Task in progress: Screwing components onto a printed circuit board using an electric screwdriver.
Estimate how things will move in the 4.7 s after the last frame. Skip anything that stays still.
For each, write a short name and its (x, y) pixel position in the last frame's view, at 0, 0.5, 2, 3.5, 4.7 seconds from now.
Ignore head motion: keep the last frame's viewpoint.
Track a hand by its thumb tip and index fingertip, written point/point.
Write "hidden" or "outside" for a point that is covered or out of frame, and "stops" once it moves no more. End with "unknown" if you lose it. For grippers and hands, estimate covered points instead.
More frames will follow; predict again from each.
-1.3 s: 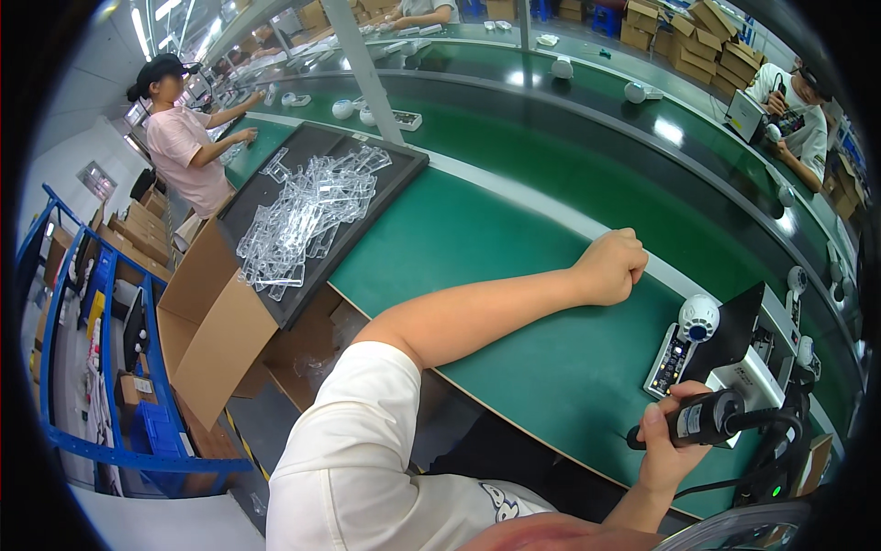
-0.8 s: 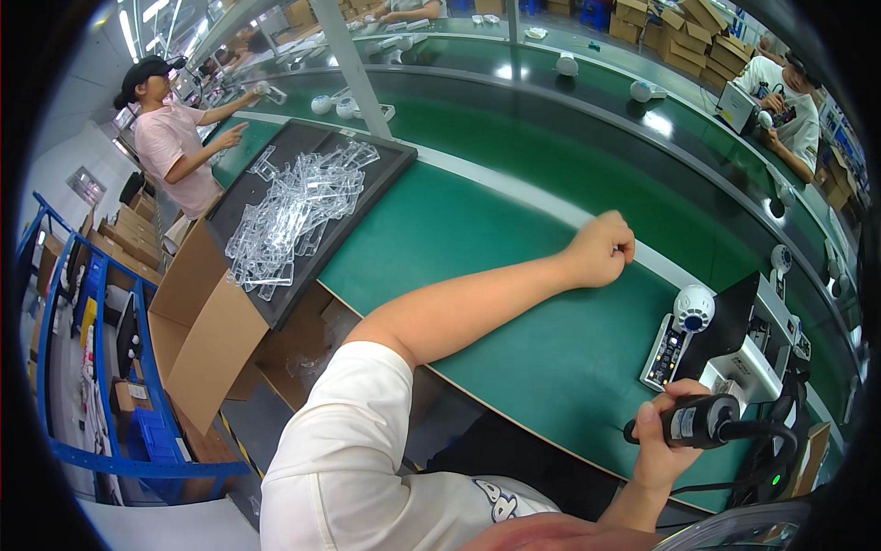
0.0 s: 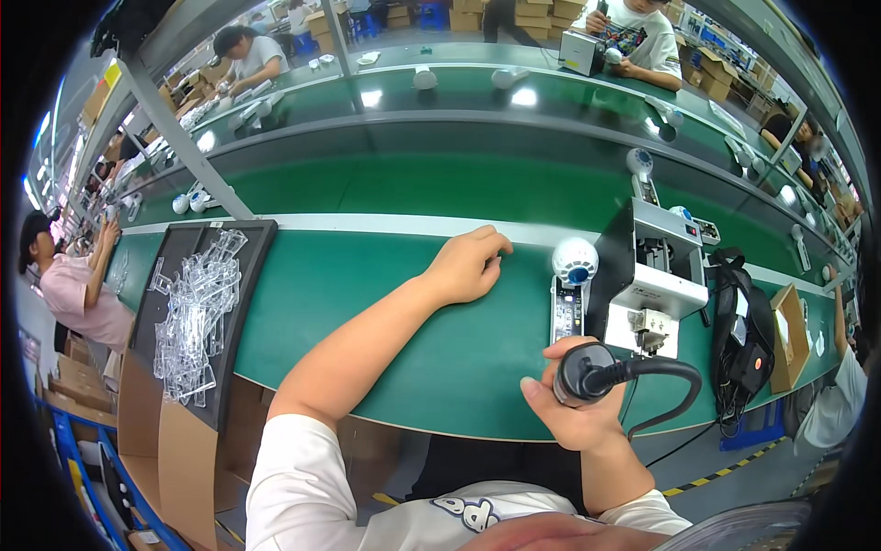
black electric screwdriver: (584, 376) (607, 356) (531, 356) (618, 359) (650, 344)
left hand: (500, 263)/(504, 256) (494, 263)/(503, 256) (486, 265)/(486, 265) (504, 277)/(497, 277) (502, 274)/(507, 277)
right hand: (525, 387)/(548, 361) (547, 372)/(567, 343) (512, 384)/(521, 334) (555, 371)/(580, 340) (625, 344)/(628, 309)

